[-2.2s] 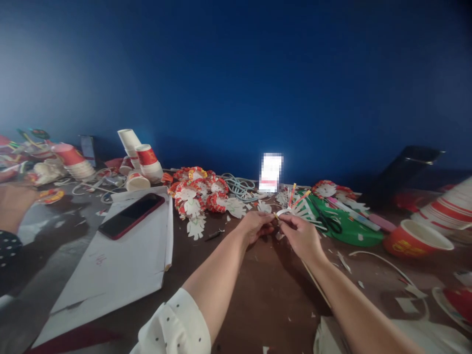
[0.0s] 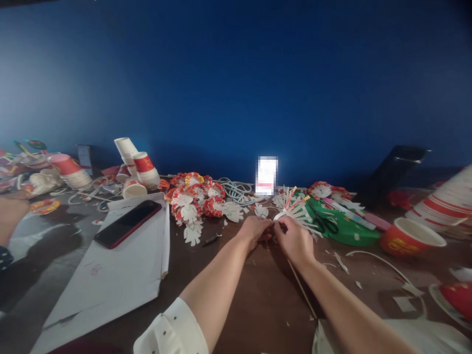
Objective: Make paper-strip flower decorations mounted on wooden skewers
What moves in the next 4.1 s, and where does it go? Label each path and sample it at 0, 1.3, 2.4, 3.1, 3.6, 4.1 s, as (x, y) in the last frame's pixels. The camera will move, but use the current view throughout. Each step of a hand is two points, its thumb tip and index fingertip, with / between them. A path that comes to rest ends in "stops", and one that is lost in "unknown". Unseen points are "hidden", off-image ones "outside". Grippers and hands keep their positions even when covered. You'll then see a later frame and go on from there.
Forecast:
wooden skewer: (294, 271) (292, 267) (296, 259) (294, 261) stops
right hand: (276, 223)/(275, 225) (275, 224)/(272, 226) (277, 222)/(273, 219) (274, 222)/(273, 223) (279, 221)/(277, 215) (278, 223)/(271, 214)

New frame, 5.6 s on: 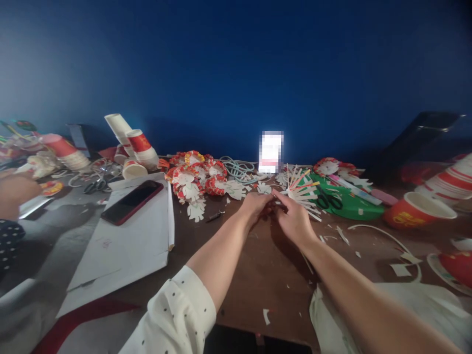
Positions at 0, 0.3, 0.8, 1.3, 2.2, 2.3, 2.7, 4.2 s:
right hand: (279, 208)/(271, 190) (277, 206)/(272, 187) (277, 204)/(275, 200) (275, 206)/(269, 199) (274, 203)/(269, 194) stops

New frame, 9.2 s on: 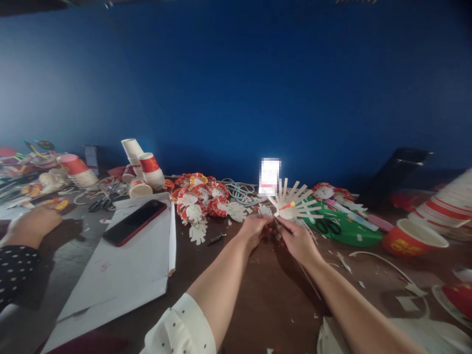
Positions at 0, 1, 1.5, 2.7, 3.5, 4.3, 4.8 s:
white and red paper-strip flower: (290, 206) (284, 204) (280, 203) (268, 212) (278, 205) (270, 213) (275, 208)
right hand: (278, 225)/(273, 217) (275, 224)/(272, 216) (275, 224)/(273, 213) (278, 225)/(270, 215) (274, 225)/(272, 218) (277, 224)/(276, 217) (286, 225)/(286, 216)

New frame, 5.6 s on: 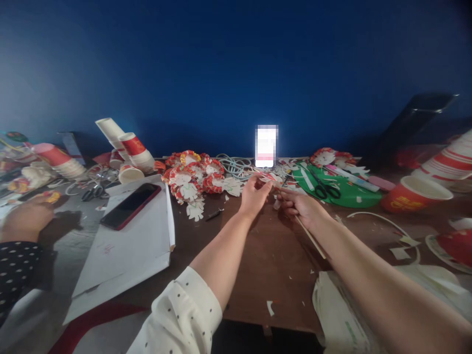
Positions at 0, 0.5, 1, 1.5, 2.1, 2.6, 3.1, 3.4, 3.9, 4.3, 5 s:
white and red paper-strip flower: (267, 178) (262, 177) (272, 178) (287, 173) (289, 179) (294, 182) (294, 182) (295, 182) (295, 173) (296, 172) (291, 170)
wooden skewer: (301, 223) (304, 222) (304, 219) (303, 216) (296, 223) (299, 225) (296, 223) (297, 223) (292, 202) stops
left hand: (274, 182)/(268, 180) (260, 180)/(262, 183) (266, 185)/(268, 181) (269, 185)/(266, 187) (270, 181)/(268, 186) (270, 186)/(266, 188) (273, 184)/(270, 186) (273, 185)/(272, 186) (275, 170)/(273, 171) (278, 169)/(275, 174) (278, 168)/(278, 172)
right hand: (279, 195)/(277, 187) (276, 197)/(279, 198) (283, 185)/(282, 184) (290, 188)/(291, 182) (274, 190)/(275, 192) (272, 193)/(272, 192) (273, 194)/(271, 187) (273, 192)/(272, 185) (274, 176)/(273, 170) (276, 176)/(274, 172) (277, 176)/(275, 171)

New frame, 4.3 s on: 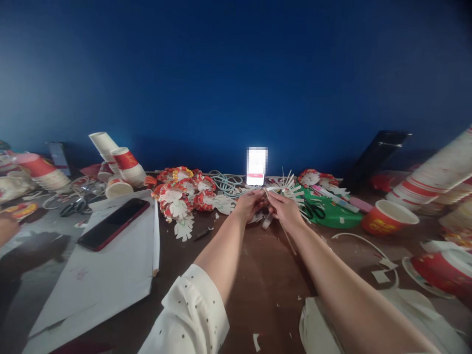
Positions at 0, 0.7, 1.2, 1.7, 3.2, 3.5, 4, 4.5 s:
right hand: (265, 196)/(264, 191) (266, 196)/(264, 191) (267, 197)/(264, 193) (272, 200)/(265, 195) (269, 195)/(266, 200) (271, 196)/(269, 203) (270, 199)/(267, 205) (271, 201)/(265, 200)

